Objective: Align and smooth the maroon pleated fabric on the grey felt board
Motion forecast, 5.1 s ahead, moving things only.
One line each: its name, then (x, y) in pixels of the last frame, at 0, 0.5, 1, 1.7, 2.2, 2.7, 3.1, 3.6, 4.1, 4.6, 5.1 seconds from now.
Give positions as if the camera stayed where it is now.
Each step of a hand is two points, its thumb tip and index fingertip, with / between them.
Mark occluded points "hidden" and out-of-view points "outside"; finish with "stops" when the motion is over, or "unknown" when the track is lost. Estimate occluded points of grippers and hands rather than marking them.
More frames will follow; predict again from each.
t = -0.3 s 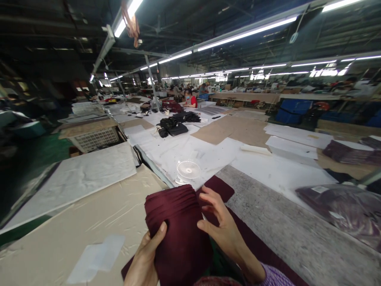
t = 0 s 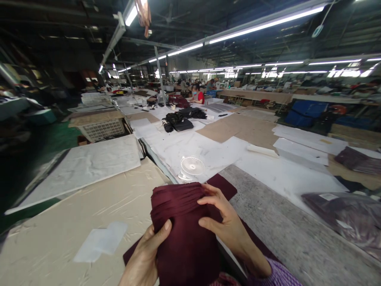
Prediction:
stack of maroon fabric pieces: (185, 233) (181, 227) (180, 223) (176, 219) (176, 215) (172, 214) (174, 215) (173, 220) stops
left hand: (173, 222)/(173, 212) (171, 217)/(174, 208) (176, 223)/(177, 210) (170, 215)/(172, 206) (172, 212)/(174, 204) (168, 212)/(171, 204) (165, 206)/(170, 203) (160, 203)/(170, 202) (158, 203)/(167, 201) (159, 206)/(166, 204) (157, 203)/(166, 201)
right hand: (200, 218)/(199, 205) (194, 219)/(187, 217) (191, 217)/(185, 212) (191, 207)/(192, 207) (190, 200)/(195, 209) (189, 204)/(186, 197) (184, 204)/(180, 196) (183, 207)/(183, 213) (181, 208)/(176, 202) (183, 208)/(178, 202) (182, 208)/(175, 198)

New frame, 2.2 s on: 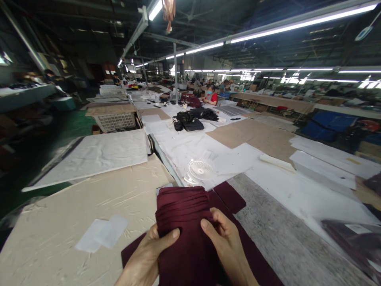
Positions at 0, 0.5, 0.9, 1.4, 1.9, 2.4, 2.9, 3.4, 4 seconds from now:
stack of maroon fabric pieces: (186, 234) (181, 233) (183, 233) (181, 238) (180, 239) (181, 238) (179, 236) stops
left hand: (181, 231)/(183, 219) (177, 229)/(180, 219) (173, 221)/(178, 216) (167, 216)/(178, 213) (165, 215)/(175, 213) (166, 218)/(173, 215) (164, 215)/(173, 211) (146, 211)/(170, 204) (169, 231)/(170, 219)
right hand: (202, 219)/(207, 229) (202, 225)/(198, 213) (196, 222)/(190, 209) (193, 225)/(193, 231) (192, 226)/(186, 216) (193, 226)/(188, 216) (192, 226)/(185, 212) (191, 225)/(186, 213) (191, 224)/(185, 209)

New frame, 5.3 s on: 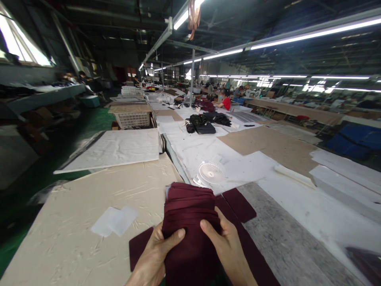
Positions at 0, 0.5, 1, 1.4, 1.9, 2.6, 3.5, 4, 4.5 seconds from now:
left hand: (187, 230)/(186, 221) (183, 235)/(182, 226) (180, 232)/(181, 227) (176, 229)/(178, 224) (162, 213)/(171, 205) (161, 207)/(175, 200) (181, 245)/(180, 210) (177, 223)/(178, 210) (179, 221)/(178, 209)
right hand: (203, 219)/(200, 203) (204, 220)/(200, 210) (204, 225)/(209, 207) (201, 235)/(200, 228) (198, 225)/(195, 213) (200, 226)/(194, 210) (199, 222)/(195, 207) (203, 222)/(206, 202) (199, 217)/(196, 210)

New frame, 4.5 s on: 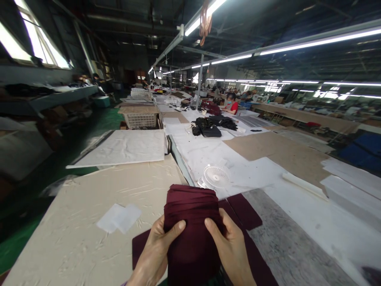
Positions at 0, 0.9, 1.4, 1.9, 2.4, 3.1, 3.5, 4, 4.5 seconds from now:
stack of maroon fabric pieces: (192, 233) (191, 232) (190, 233) (192, 230) (191, 234) (193, 234) (193, 234) (190, 242) (190, 244)
left hand: (187, 220)/(187, 209) (185, 220)/(186, 207) (184, 226)/(186, 216) (171, 207)/(176, 202) (167, 206)/(179, 205) (181, 227)/(182, 210) (189, 223)/(187, 214) (185, 230)/(188, 218) (183, 223)/(182, 214)
right hand: (207, 219)/(204, 212) (209, 219)/(212, 204) (207, 228)/(210, 207) (206, 219)/(201, 215) (207, 221)/(202, 220) (206, 218)/(200, 208) (205, 219)/(202, 216) (202, 232)/(203, 207) (200, 234)/(199, 218)

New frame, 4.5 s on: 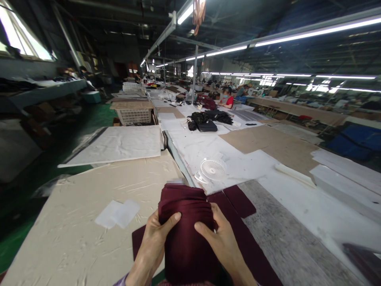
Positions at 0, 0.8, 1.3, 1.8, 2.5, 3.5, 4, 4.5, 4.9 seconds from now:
stack of maroon fabric pieces: (188, 232) (187, 230) (197, 235) (301, 275) (273, 236) (244, 206) stops
smaller bundle of maroon fabric pieces: hidden hidden hidden (206, 224) (213, 201) stops
left hand: (181, 213)/(180, 205) (166, 204)/(177, 203) (182, 207)/(184, 203) (213, 206)/(210, 209) (225, 197)/(221, 197) stops
right hand: (197, 223)/(196, 208) (206, 223)/(203, 221) (215, 227)/(214, 228) (335, 279)/outside (278, 222)/(278, 229) (249, 200)/(251, 203) (250, 200)/(251, 203) (248, 200)/(246, 192) (248, 201)/(245, 195)

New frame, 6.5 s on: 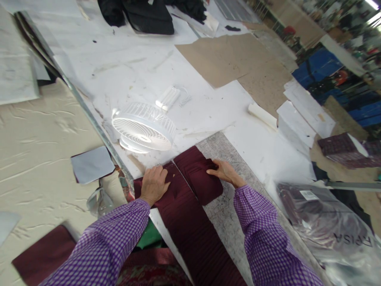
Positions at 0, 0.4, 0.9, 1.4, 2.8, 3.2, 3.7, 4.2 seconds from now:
left hand: (172, 177)/(166, 176) (171, 178)/(166, 176) (171, 177)/(167, 172) (168, 176)/(183, 171) stops
right hand: (208, 171)/(212, 169) (212, 175)/(215, 178) (212, 174)/(216, 177) (211, 173)/(214, 176) (211, 174)/(213, 165) (209, 173)/(199, 163) (206, 172)/(210, 168) (208, 172)/(207, 167)

